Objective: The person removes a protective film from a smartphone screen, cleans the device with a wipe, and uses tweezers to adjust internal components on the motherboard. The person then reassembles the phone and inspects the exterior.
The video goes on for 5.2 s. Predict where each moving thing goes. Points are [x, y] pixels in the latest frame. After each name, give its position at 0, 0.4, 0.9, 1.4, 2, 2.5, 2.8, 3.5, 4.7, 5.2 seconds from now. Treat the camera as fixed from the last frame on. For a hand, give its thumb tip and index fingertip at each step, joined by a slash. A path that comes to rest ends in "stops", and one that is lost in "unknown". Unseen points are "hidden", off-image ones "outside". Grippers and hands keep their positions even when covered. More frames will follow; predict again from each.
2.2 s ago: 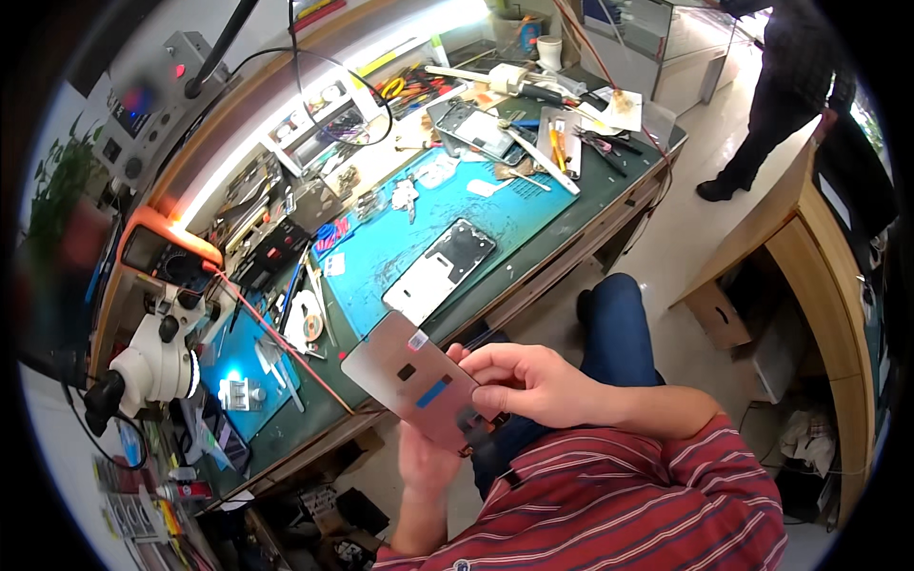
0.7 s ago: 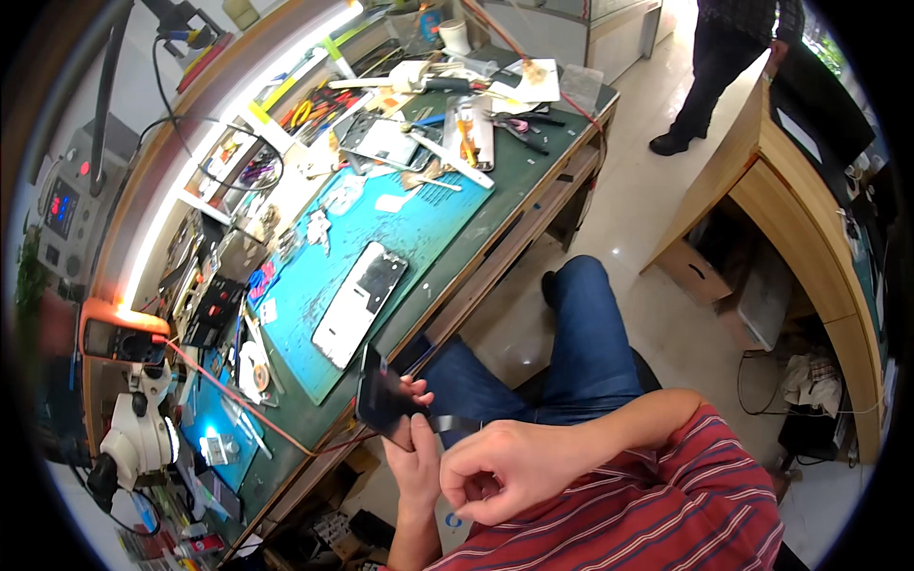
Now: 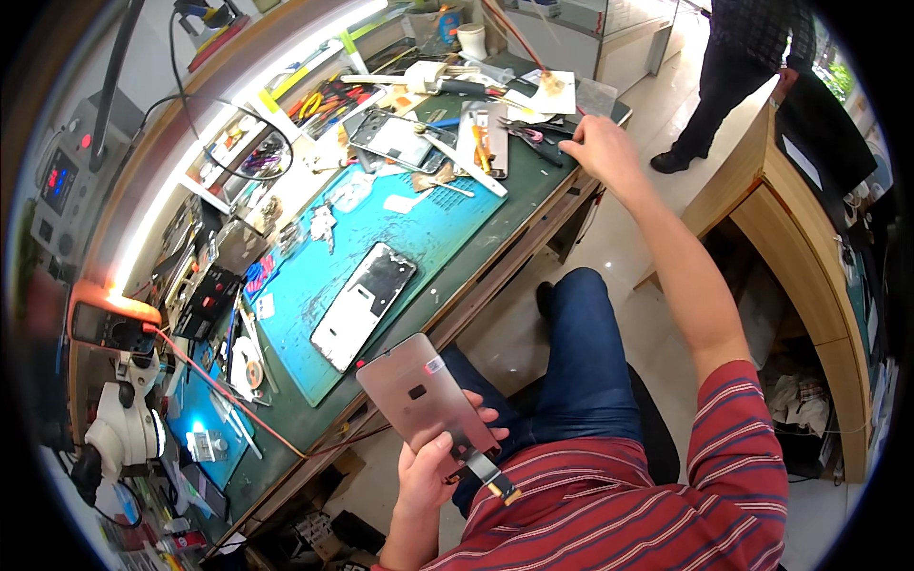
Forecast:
smartphone screen with flex cable: [426, 404] [422, 398] [435, 409] [436, 413] [428, 418] [430, 414] [433, 406] [432, 406] [405, 408] [408, 407]
razor blade: [400, 204] [400, 204] [400, 204] [400, 204] [400, 204] [400, 204] [400, 204] [394, 201] [402, 394] [407, 393]
small black square sticker: [417, 391] [407, 380] [423, 402] [426, 407] [431, 414] [431, 412] [430, 401] [413, 400] stops
left hand: [445, 436]/[467, 396] [404, 405]/[444, 376] [415, 413]/[406, 390] [419, 414]/[411, 394] [437, 428]/[432, 425] [432, 427]/[431, 412] [429, 417]/[423, 395] [407, 416]/[398, 389] [411, 423]/[394, 401] [415, 422]/[403, 403]
right hand: [563, 145]/[579, 142] [522, 246]/[527, 239] [467, 409]/[464, 402] [470, 418]/[467, 410] [447, 411]/[444, 402] [449, 411]/[446, 402] [461, 364]/[454, 356] [399, 204]/[406, 188] [420, 394]/[416, 382] [422, 396]/[419, 381]

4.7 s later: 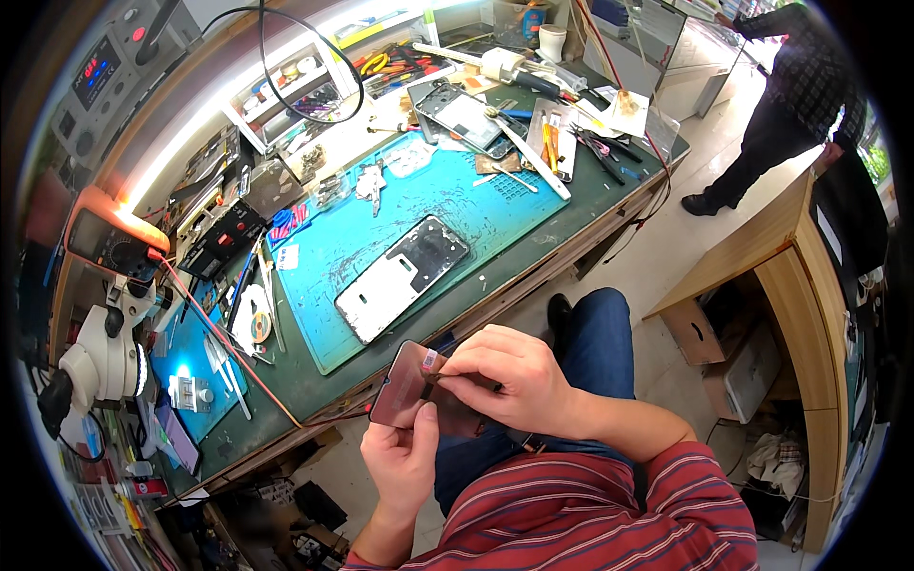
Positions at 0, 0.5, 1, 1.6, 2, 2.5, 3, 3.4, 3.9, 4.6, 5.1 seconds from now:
smartphone screen with flex cable: [424, 394] [427, 394] [431, 393] [430, 397] [436, 397] [449, 386] [452, 385] [455, 393] [444, 360] [471, 426] [475, 429]
razor blade: [437, 380] [441, 380] [442, 388] [449, 398] [532, 288] [596, 192] [553, 180] [508, 189] stops
left hand: [427, 411]/[413, 384] [431, 411]/[422, 389] [439, 406]/[436, 397] [440, 410]/[443, 401] [446, 407]/[441, 404] [441, 400]/[437, 399] [438, 397]/[433, 383] [429, 391]/[427, 368] [433, 389]/[445, 371] [459, 427]/[462, 409] [465, 421]/[463, 416]
right hand: [448, 382]/[449, 369] [450, 385]/[452, 368] [453, 385]/[454, 372] [460, 395]/[467, 389] [462, 404]/[469, 398] [598, 203]/[603, 200] [550, 193]/[554, 173] [465, 360]/[459, 334] [472, 357]/[456, 321] [473, 368]/[442, 339] [477, 378]/[443, 345]

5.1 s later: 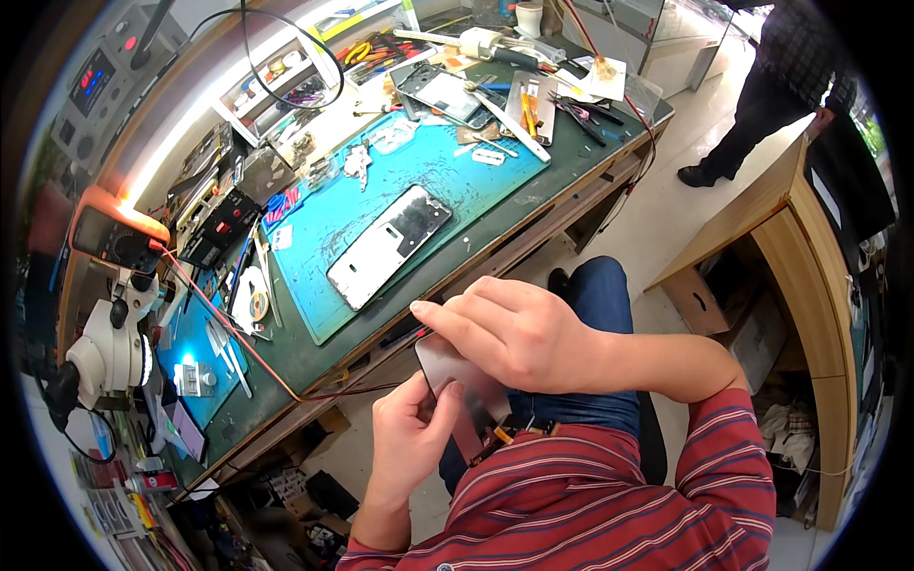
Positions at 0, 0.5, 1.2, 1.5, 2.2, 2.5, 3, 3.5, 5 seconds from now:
smartphone screen with flex cable: [467, 393] [465, 387] [444, 359] [443, 345] [447, 349] [451, 347] [458, 364] [480, 386] [508, 363]
left hand: [456, 385]/[455, 381] [448, 384]/[455, 370] [412, 353]/[423, 334] [423, 349]/[425, 332] [372, 357]/[374, 338] [376, 357]/[374, 338] [378, 357]/[375, 330] [393, 352]/[380, 338] [385, 351]/[374, 337]
right hand: [462, 336]/[424, 300] [547, 256]/[536, 239] [686, 263]/[677, 242] [569, 363]/[563, 289] [483, 382]/[457, 331] [491, 383]/[464, 336] [484, 422]/[464, 347] [517, 404]/[450, 376] [569, 381]/[485, 369]

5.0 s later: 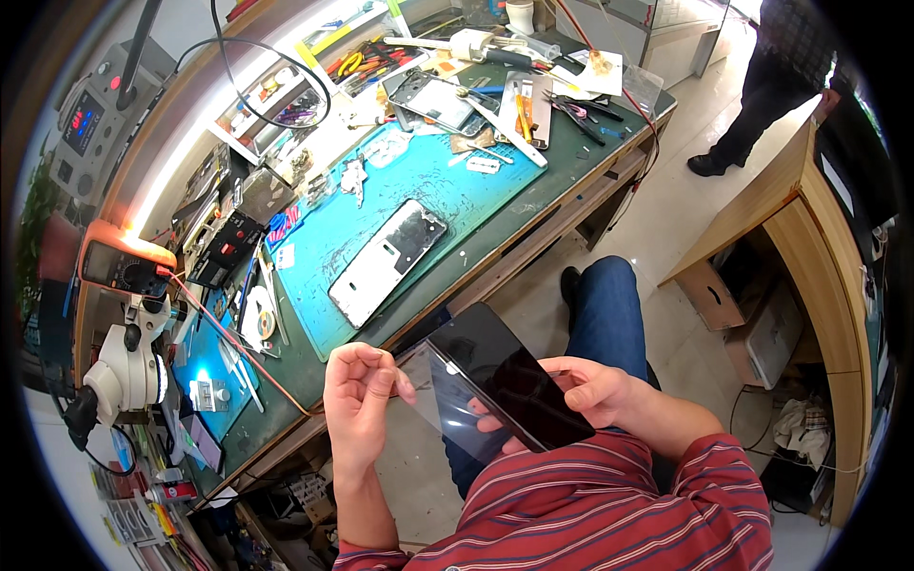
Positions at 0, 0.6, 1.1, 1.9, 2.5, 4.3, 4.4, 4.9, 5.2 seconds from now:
smartphone screen with flex cable: [507, 378] [510, 375] [510, 374] [468, 369] [490, 376] [438, 372] [422, 370] [418, 379] [438, 393]
clear protective film: [454, 404] [449, 401] [445, 401] [448, 394] [441, 376] hidden hidden hidden hidden
razor blade: [483, 166] [483, 166] [483, 166] [483, 166] [483, 166] [483, 166] [483, 166] [450, 173] [406, 320]
left hand: [387, 367]/[376, 354] [384, 368]/[374, 356] [377, 369]/[370, 361] [475, 434]/[432, 369] [440, 395]/[427, 387] [415, 381]/[402, 351] [403, 378]/[397, 351] [384, 376]/[398, 363] [407, 371]/[426, 358]
right hand: [568, 396]/[486, 383] [569, 394]/[490, 382] [571, 393]/[490, 381] [497, 431]/[477, 353] [515, 425]/[479, 358] [497, 351]/[497, 287] [492, 196]/[505, 179] [460, 188]/[462, 170] [429, 326]/[416, 308]

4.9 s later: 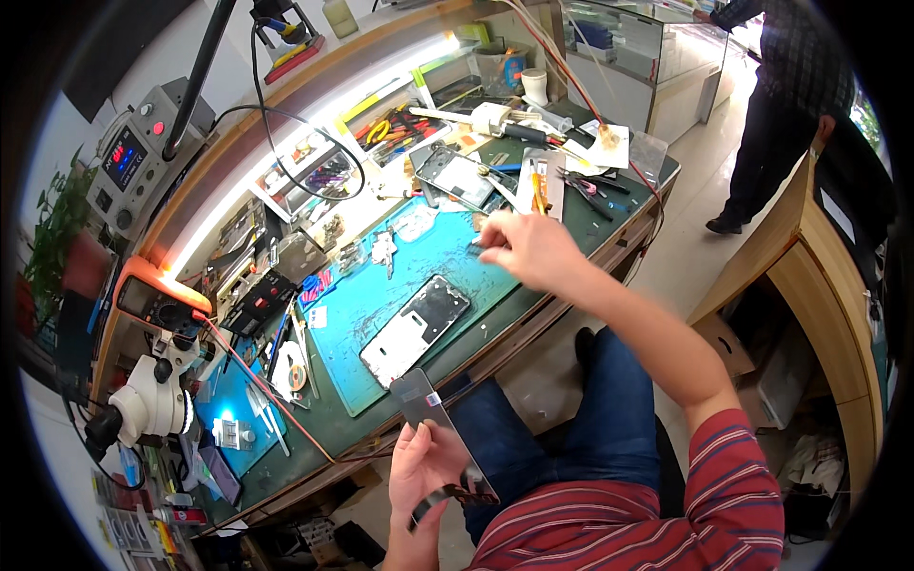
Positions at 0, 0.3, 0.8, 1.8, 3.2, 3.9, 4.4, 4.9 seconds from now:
smartphone screen with flex cable: [441, 434] [459, 447] [457, 456] [458, 460] [450, 453] [442, 431] stops
razor blade: [476, 248] [437, 385] [437, 394] [441, 398] [457, 427] [519, 231] stops
left hand: [411, 430]/[424, 419] [432, 427]/[450, 416] [435, 430]/[455, 419] [438, 438]/[458, 421] [436, 432]/[456, 420] [431, 431]/[425, 411] [432, 437]/[424, 419] [433, 439]/[422, 418]
right hand: [484, 263]/[486, 244] [456, 390]/[445, 374] [454, 400]/[450, 383] [459, 404]/[457, 390] [475, 427]/[469, 411] [463, 412]/[458, 385] [463, 408]/[465, 392] [468, 403]/[468, 393]

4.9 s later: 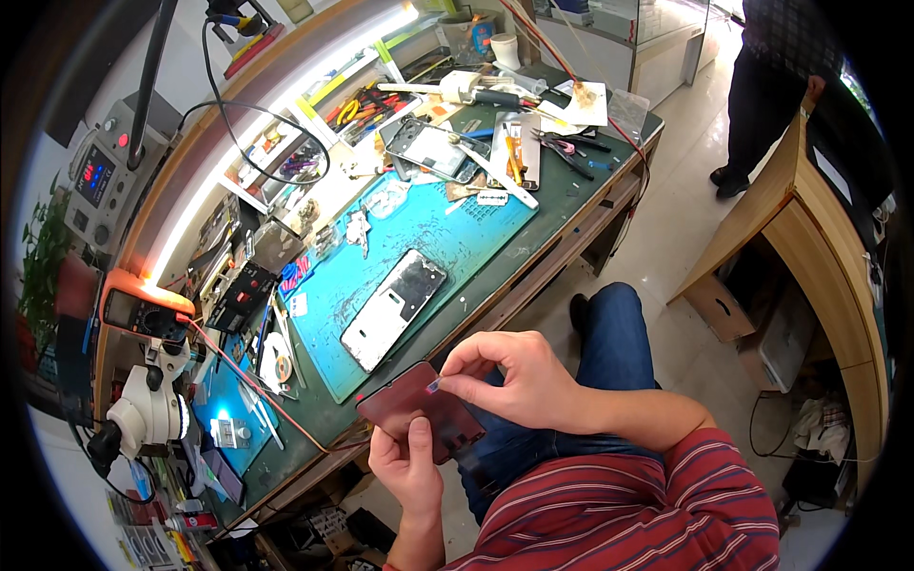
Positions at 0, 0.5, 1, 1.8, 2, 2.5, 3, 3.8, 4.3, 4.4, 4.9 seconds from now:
smartphone screen with flex cable: [423, 415] [430, 421] [438, 427] [431, 431] [438, 423] [469, 416] [443, 421] [470, 413] [511, 401] [519, 404] [593, 201]
left hand: [417, 423]/[406, 401] [422, 431]/[414, 406] [424, 429]/[423, 405] [410, 416]/[422, 402] [416, 413]/[423, 394] [463, 418]/[454, 395] [426, 423]/[422, 404] [455, 415]/[450, 397] [487, 414]/[492, 399] [496, 415]/[502, 399] [402, 380]/[321, 334]
right hand: [447, 383]/[447, 373] [457, 392]/[459, 377] [463, 395]/[466, 379] [566, 349]/[560, 339] [575, 341]/[575, 328] [541, 370]/[532, 348] [583, 227]/[574, 225] [525, 377]/[509, 354] [559, 430]/[501, 408] [567, 437]/[501, 413] [654, 268]/[551, 210]

